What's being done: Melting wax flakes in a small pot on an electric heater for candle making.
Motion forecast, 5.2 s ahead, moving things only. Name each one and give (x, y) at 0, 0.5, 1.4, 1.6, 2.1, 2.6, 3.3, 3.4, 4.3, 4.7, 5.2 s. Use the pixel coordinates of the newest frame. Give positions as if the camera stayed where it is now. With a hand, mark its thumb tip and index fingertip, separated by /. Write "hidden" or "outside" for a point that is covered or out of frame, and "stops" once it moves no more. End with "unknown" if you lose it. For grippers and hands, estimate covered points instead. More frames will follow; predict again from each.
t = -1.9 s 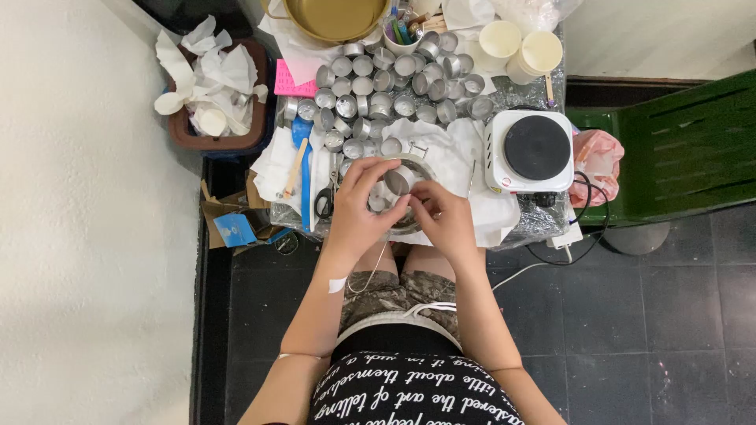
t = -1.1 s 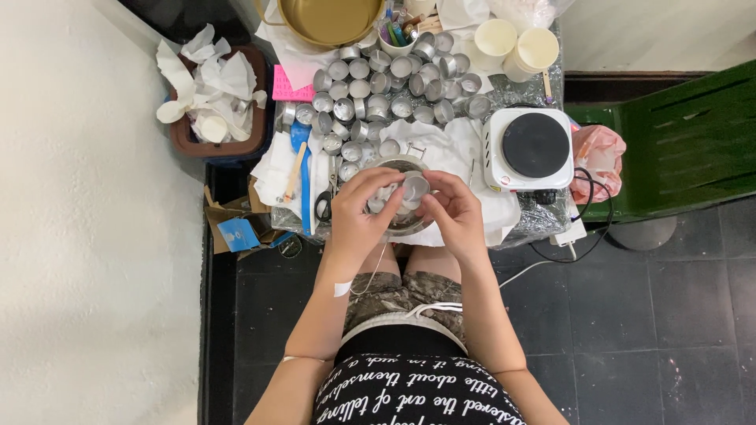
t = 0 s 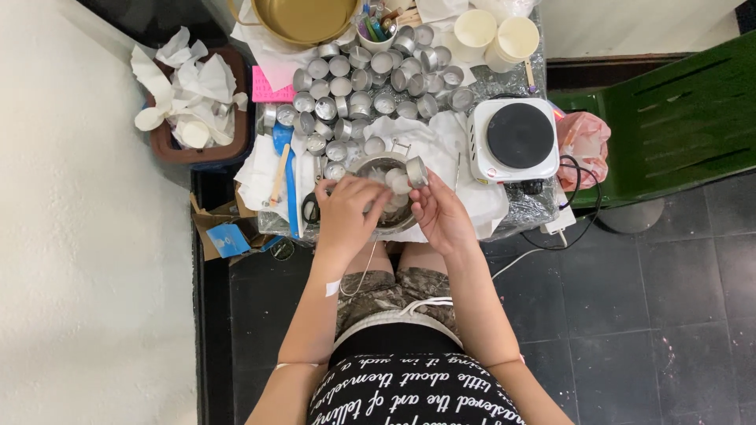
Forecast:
small aluminum tealight cup: (417, 172) (402, 178) (377, 177) (349, 178) (339, 136) stops
steel melting pot with wire handle: (385, 194) (385, 194) (385, 194) (385, 194) (388, 197) (382, 194) (415, 164) (421, 163) (419, 163) (462, 138) (537, 114)
left hand: (388, 196)/(385, 194) (400, 196)/(395, 162) (377, 192)/(367, 149) (351, 184)/(339, 149) (333, 140)/(317, 105) (344, 207)/(339, 210) (426, 213)/(420, 205) (431, 211)/(424, 204) (431, 216)/(423, 207) (451, 187)/(440, 178) (511, 137)/(506, 110)
right hand: (436, 177)/(421, 172) (422, 178)/(406, 169) (396, 172)/(395, 160) (368, 181)/(369, 168) (411, 175)/(431, 142) (419, 170)/(418, 170) (475, 159)/(473, 141) (481, 160)/(481, 141) (481, 168)/(481, 172) (520, 152)/(522, 156) (590, 147)/(581, 146)

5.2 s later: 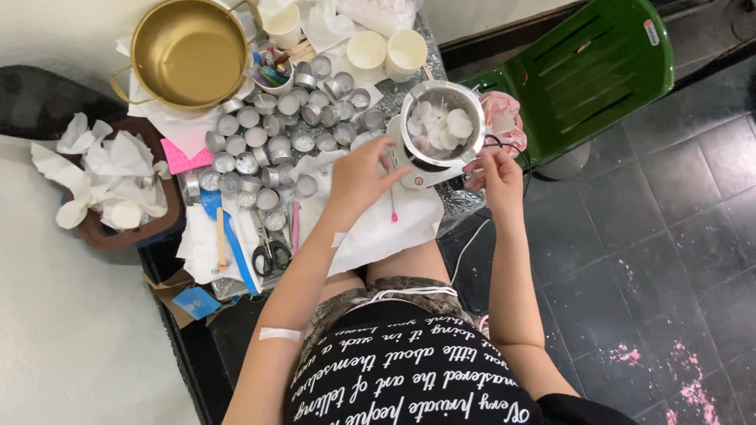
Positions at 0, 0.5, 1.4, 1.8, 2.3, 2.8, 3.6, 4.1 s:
wooden craft stick: (221, 237) (221, 237) (221, 237) (221, 237) (221, 237) (221, 237) (224, 224) (220, 214)
left hand: (410, 175)/(399, 151) (388, 168)/(384, 139) (392, 172)/(382, 147) (393, 175)/(382, 151) (389, 188)/(378, 160) (356, 183)/(331, 149) (241, 239)/(220, 235) (223, 226)/(218, 216)
right hand: (485, 155)/(478, 155) (451, 187)/(470, 181) (452, 187)/(466, 181) (454, 183)/(466, 189) (442, 200)/(431, 195) (373, 239)/(371, 234) (308, 260)/(293, 254) (273, 295)/(258, 293)

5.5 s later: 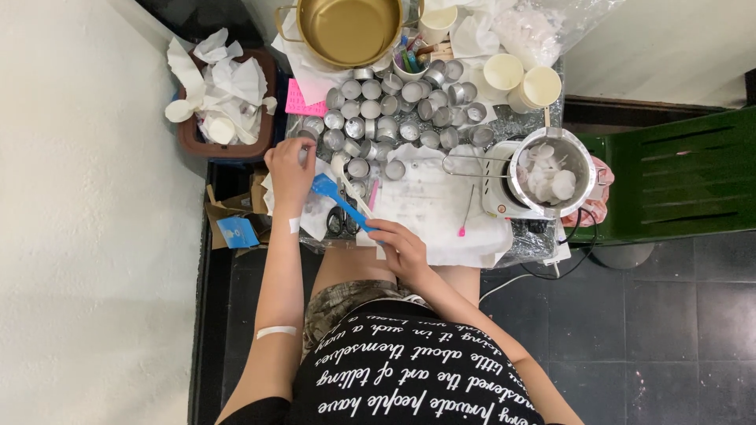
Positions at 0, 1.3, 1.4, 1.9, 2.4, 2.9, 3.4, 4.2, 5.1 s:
blue silicone spatula: (344, 204) (408, 193) (417, 194) (424, 196) (399, 196) (405, 216) (414, 219) stops
white plastic spoon: (352, 190) (421, 178) (430, 182) (479, 191) (468, 209) (468, 209) (467, 209) (495, 214) (481, 223)
left hand: (313, 148)/(311, 145) (410, 172)/(420, 179) (426, 177)/(429, 184) (438, 189)/(437, 188) (414, 186)/(410, 183) (436, 215)/(432, 187) (464, 212)/(468, 204) (501, 222)/(498, 216) (491, 202)/(501, 221)
right hand: (376, 238)/(371, 234) (411, 260)/(404, 248) (422, 259)/(417, 252) (500, 191)/(504, 179) (487, 197)/(493, 196) (476, 208)/(482, 202) (484, 214)/(491, 206) (514, 215)/(516, 205) (519, 211)/(530, 200)

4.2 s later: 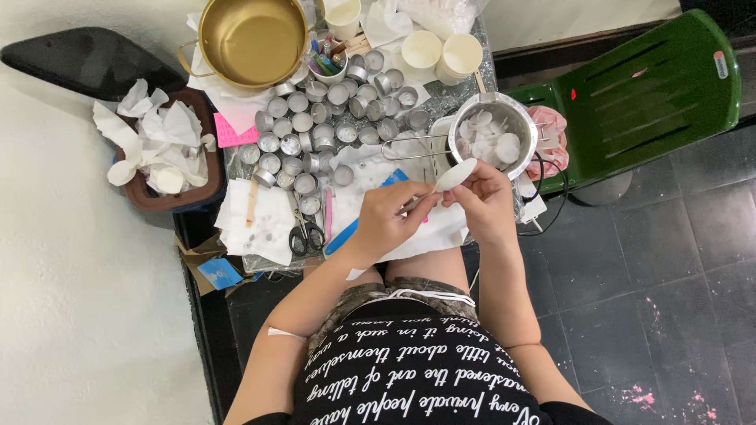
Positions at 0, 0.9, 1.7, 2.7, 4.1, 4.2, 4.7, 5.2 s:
white plastic spoon: (432, 191) (419, 204) (459, 147) (471, 144) (480, 154) (483, 155) (477, 160) (463, 153)
left hand: (436, 198)/(431, 194) (422, 181)/(439, 197) (456, 150)/(463, 156) (474, 146)/(484, 155) (487, 159)/(490, 148) (488, 163)/(489, 150) (482, 168)/(483, 153) (450, 163)/(476, 138)
right hand: (453, 186)/(453, 177) (452, 182)/(459, 169) (476, 147)/(482, 140) (504, 137)/(508, 127) (492, 152)/(510, 141) (497, 151)/(513, 129) (503, 154)/(498, 152) (525, 144)/(515, 146)

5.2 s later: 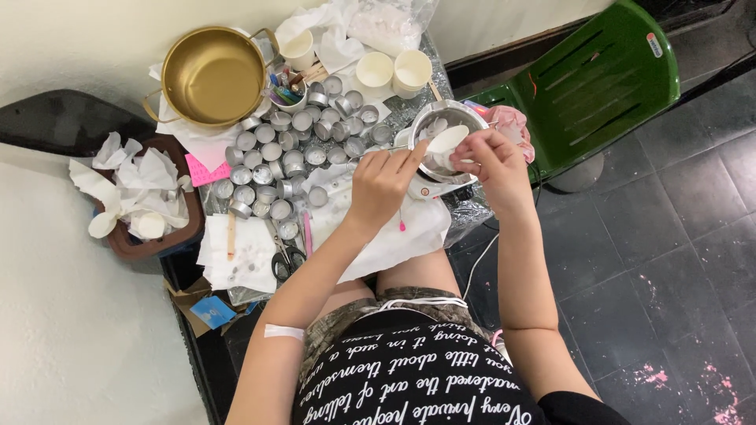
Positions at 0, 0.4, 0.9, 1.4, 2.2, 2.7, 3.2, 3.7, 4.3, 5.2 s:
white plastic spoon: (416, 157) (403, 162) (401, 162) (400, 158) (407, 151) (410, 152) (416, 160) (419, 159) (402, 154) (363, 234)
left hand: (406, 168)/(424, 141) (402, 164)/(424, 138) (405, 163)/(424, 136) (408, 158)/(425, 133) (415, 157)/(414, 146) (417, 157)/(418, 148) (422, 161)/(423, 153) (425, 162)/(428, 154) (415, 154)/(417, 148) (369, 228)/(376, 219)
right hand: (476, 139)/(467, 142) (475, 142)/(468, 141) (467, 141)/(461, 144) (465, 143)/(460, 149) (454, 145)/(456, 135) (463, 144)/(459, 134) (443, 154)/(447, 131) (447, 155)/(450, 140) (462, 134)/(464, 128) (394, 212)/(398, 203)

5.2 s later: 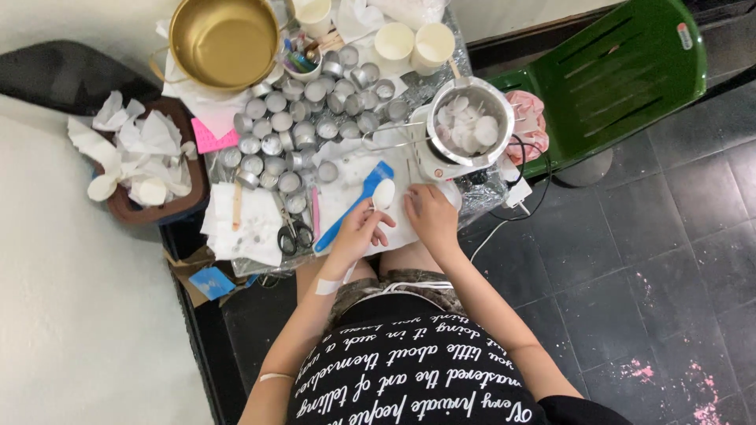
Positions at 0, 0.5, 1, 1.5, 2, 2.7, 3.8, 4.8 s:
white plastic spoon: (372, 218) (371, 205) (369, 197) (372, 196) (371, 197) (371, 194) (371, 196) (377, 190)
metal needle tool with pink tip: (407, 195) (400, 193) (383, 186) (381, 179) (381, 178) (381, 175) (379, 176) hidden
left hand: (379, 213)/(386, 204) (378, 198)/(378, 197) (378, 191)/(376, 196) (377, 189)/(376, 195) (379, 188)/(377, 195) (379, 187)/(377, 194) (379, 187)/(377, 189) (405, 185)/(390, 173)
right hand: (407, 198)/(412, 189) (403, 199)/(399, 185) (395, 201)/(389, 186) (394, 195)/(387, 182) (392, 190)/(386, 180) (391, 187)/(387, 181) (391, 189)/(386, 181) (417, 193)/(414, 180)

